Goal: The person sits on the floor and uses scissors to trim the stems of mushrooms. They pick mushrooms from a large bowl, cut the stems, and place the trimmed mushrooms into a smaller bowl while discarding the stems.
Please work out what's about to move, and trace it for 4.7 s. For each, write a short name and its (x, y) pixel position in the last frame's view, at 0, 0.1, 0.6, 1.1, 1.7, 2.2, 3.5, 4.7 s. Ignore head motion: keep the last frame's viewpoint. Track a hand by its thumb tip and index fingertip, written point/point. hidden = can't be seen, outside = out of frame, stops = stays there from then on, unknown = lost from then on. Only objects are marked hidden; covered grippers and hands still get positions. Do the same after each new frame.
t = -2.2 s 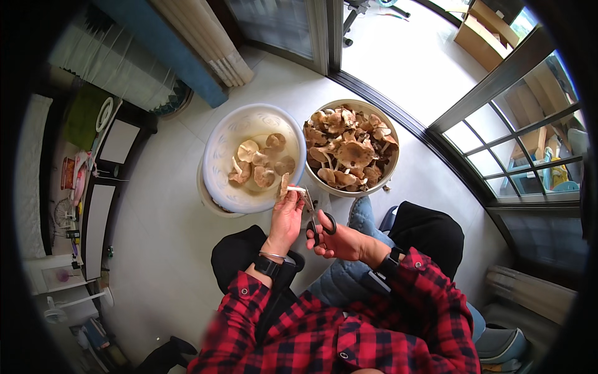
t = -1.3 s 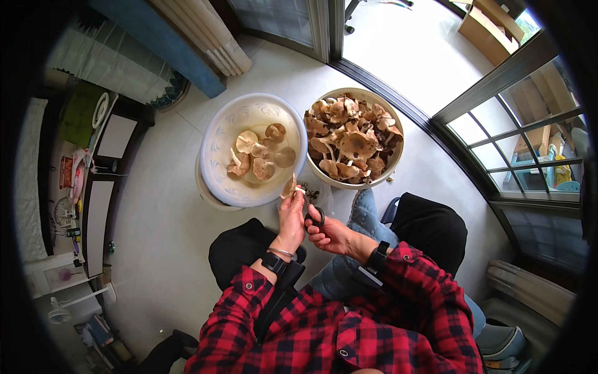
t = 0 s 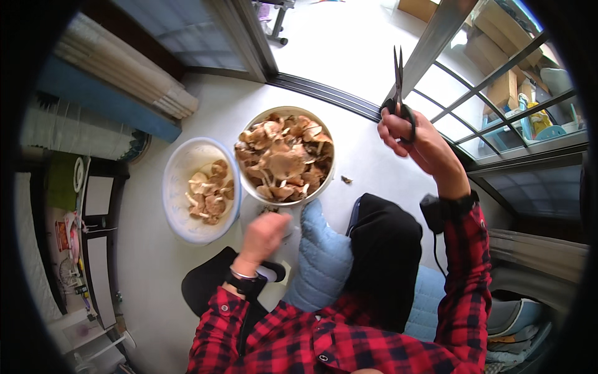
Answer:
black-handled scissors: (399, 98) (391, 118) (340, 178) (371, 156) (257, 200) (248, 183) (325, 111) (265, 197)
large flat brown mushroom: (285, 165) (285, 165) (285, 165) (285, 165) (285, 165) hidden (291, 160) (239, 218)
left hand: (284, 223)/(285, 217) (317, 224)/(320, 218) (329, 229)/(333, 228) (309, 225)/(311, 220) (243, 244)/(244, 242) outside (279, 154)/(279, 150) (238, 224)/(230, 214)
right hand: (391, 118)/(387, 128) (381, 130)/(385, 130) (344, 185)/(346, 177) (369, 161)/(373, 158) (261, 212)/(266, 203) (238, 196)/(247, 187) (307, 120)/(313, 119) (260, 208)/(266, 201)

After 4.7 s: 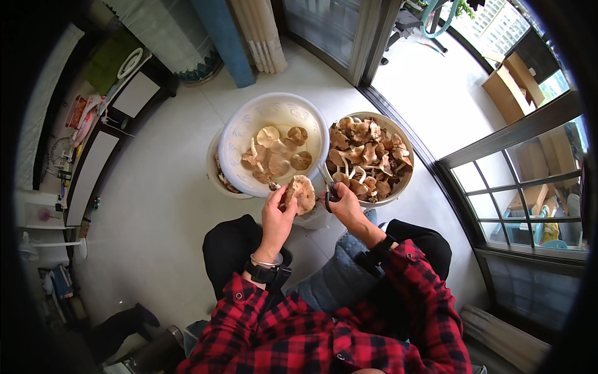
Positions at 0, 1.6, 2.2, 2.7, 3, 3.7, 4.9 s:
black-handled scissors: (329, 187) (373, 166) (378, 166) (376, 172) (374, 172) (368, 178) (338, 219)
large flat brown mushroom: (299, 194) (347, 188) (351, 187) (349, 183) (346, 184) (338, 194) (316, 202)
left hand: (295, 199)/(289, 185) (322, 195)/(317, 174) (327, 191)/(329, 184) (344, 210)/(344, 198) (339, 207)/(335, 203) (324, 187)/(323, 180) (317, 210)/(314, 206)
right hand: (319, 195)/(327, 192) (358, 165)/(362, 165) (362, 169)/(366, 169) (364, 171)/(366, 171) (364, 173)/(360, 172) (355, 180)/(356, 181) (331, 231)/(352, 237)

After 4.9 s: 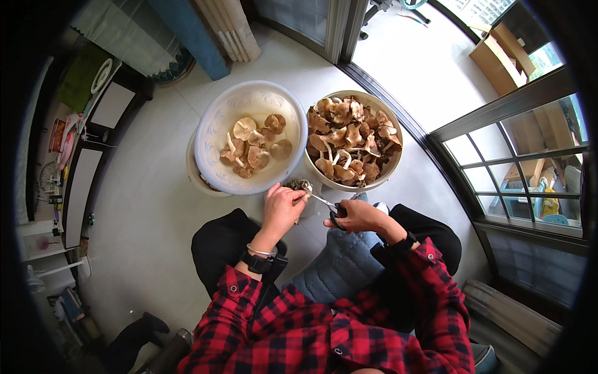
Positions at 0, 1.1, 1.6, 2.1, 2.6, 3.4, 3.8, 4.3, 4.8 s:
black-handled scissors: (330, 207) (327, 203) (329, 186) (348, 172) (390, 145) (412, 131) (395, 132) (332, 175) (329, 217)
large flat brown mushroom: (304, 193) (301, 201) (315, 205) (298, 190) (252, 114) (258, 113) stops
long-stemmed tan mushroom: hidden hidden hidden hidden hidden hidden (330, 161) (293, 201) (285, 217)
long-stemmed brown mushroom: hidden hidden hidden hidden hidden hidden hidden (316, 204) (303, 219)
left hand: (307, 199)/(303, 195) (300, 206)/(300, 200) (312, 203)/(313, 197) (290, 182)/(287, 175) (251, 106)/(247, 104) (341, 164)/(332, 162) (326, 154)/(322, 154) (293, 183)/(302, 188) (297, 205)/(299, 200)
right hand: (323, 221)/(346, 224) (323, 216)/(341, 218) (316, 201)/(326, 194) (331, 183)/(336, 175) (371, 148)/(377, 147) (396, 132)/(397, 133) (381, 138)/(383, 141) (324, 192)/(331, 186) (329, 230)/(345, 226)

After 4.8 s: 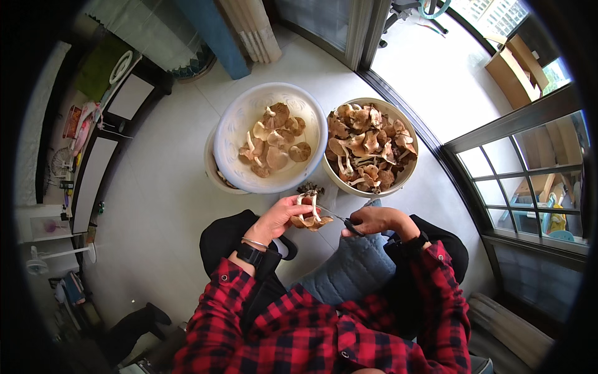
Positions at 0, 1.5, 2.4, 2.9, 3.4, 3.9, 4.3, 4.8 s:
black-handled scissors: (343, 221) (340, 219) (341, 191) (355, 181) (372, 165) (360, 172) (352, 178) (340, 183)
long-stemmed tan mushroom: (300, 218) (313, 223) (319, 211) (306, 198) (305, 194) (332, 208) (313, 197) (322, 200)
long-stemmed brown mushroom: (318, 221) (327, 228) (333, 211) (343, 200) (348, 187) (345, 187) (333, 179) (329, 190)
left hand: (312, 207)/(315, 202) (328, 213)/(330, 217) (331, 197)/(335, 196) (305, 179)/(318, 179) (297, 183)/(314, 179) (320, 191)/(338, 189) (305, 184)/(319, 174) (313, 186)/(327, 176)
right hand: (342, 234)/(358, 231) (336, 227)/(349, 230) (330, 203)/(345, 196) (345, 192)/(350, 188) (357, 174)/(351, 175) (348, 175)/(349, 185) (345, 189)/(350, 182) (342, 193)/(347, 183)

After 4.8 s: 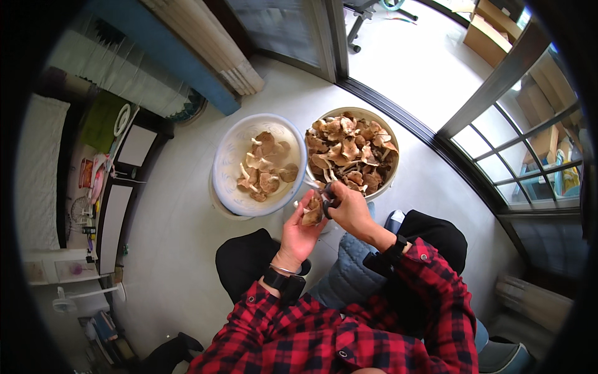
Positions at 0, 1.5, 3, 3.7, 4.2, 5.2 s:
black-handled scissors: (323, 194) (312, 209) (335, 174) (315, 185) (302, 201) (396, 138)
long-stemmed tan mushroom: (309, 213) (236, 166) hidden (238, 172) stops
long-stemmed brown mushroom: (315, 203) hidden (272, 154) (280, 177) (262, 149) (259, 148)
left hand: (299, 202)/(311, 191) (238, 166)/(233, 162) (256, 156)/(258, 151) (266, 181)/(268, 177) (258, 144)/(261, 142) (343, 144)/(356, 125)
right hand: (327, 204)/(331, 194) (307, 225)/(310, 217) (322, 187)/(327, 183) (315, 198)/(321, 192) (308, 213)/(311, 203) (377, 138)/(385, 138)

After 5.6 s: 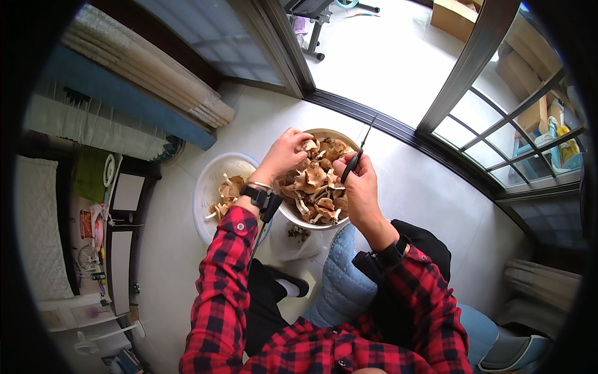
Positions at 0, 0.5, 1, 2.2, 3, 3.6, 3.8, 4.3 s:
black-handled scissors: (357, 155) (301, 195) (301, 214) (313, 215) (314, 217) (313, 215) (312, 216) (316, 213)
round pale-capped mushroom: (307, 147) (283, 196) (287, 224) (299, 224) (297, 223) (294, 223) (293, 225) (299, 221)
left hand: (304, 153)/(311, 138) (283, 205)/(270, 181) (278, 235)/(280, 231) (281, 234)/(280, 236) (281, 234)/(278, 237) (288, 238)/(286, 233) (288, 238)/(285, 234) (284, 234)/(283, 232)
right hand: (335, 161)/(345, 157) (287, 210)/(293, 205) (292, 232)/(288, 220) (303, 233)/(298, 217) (298, 232)/(298, 215) (297, 232)/(294, 218) stops

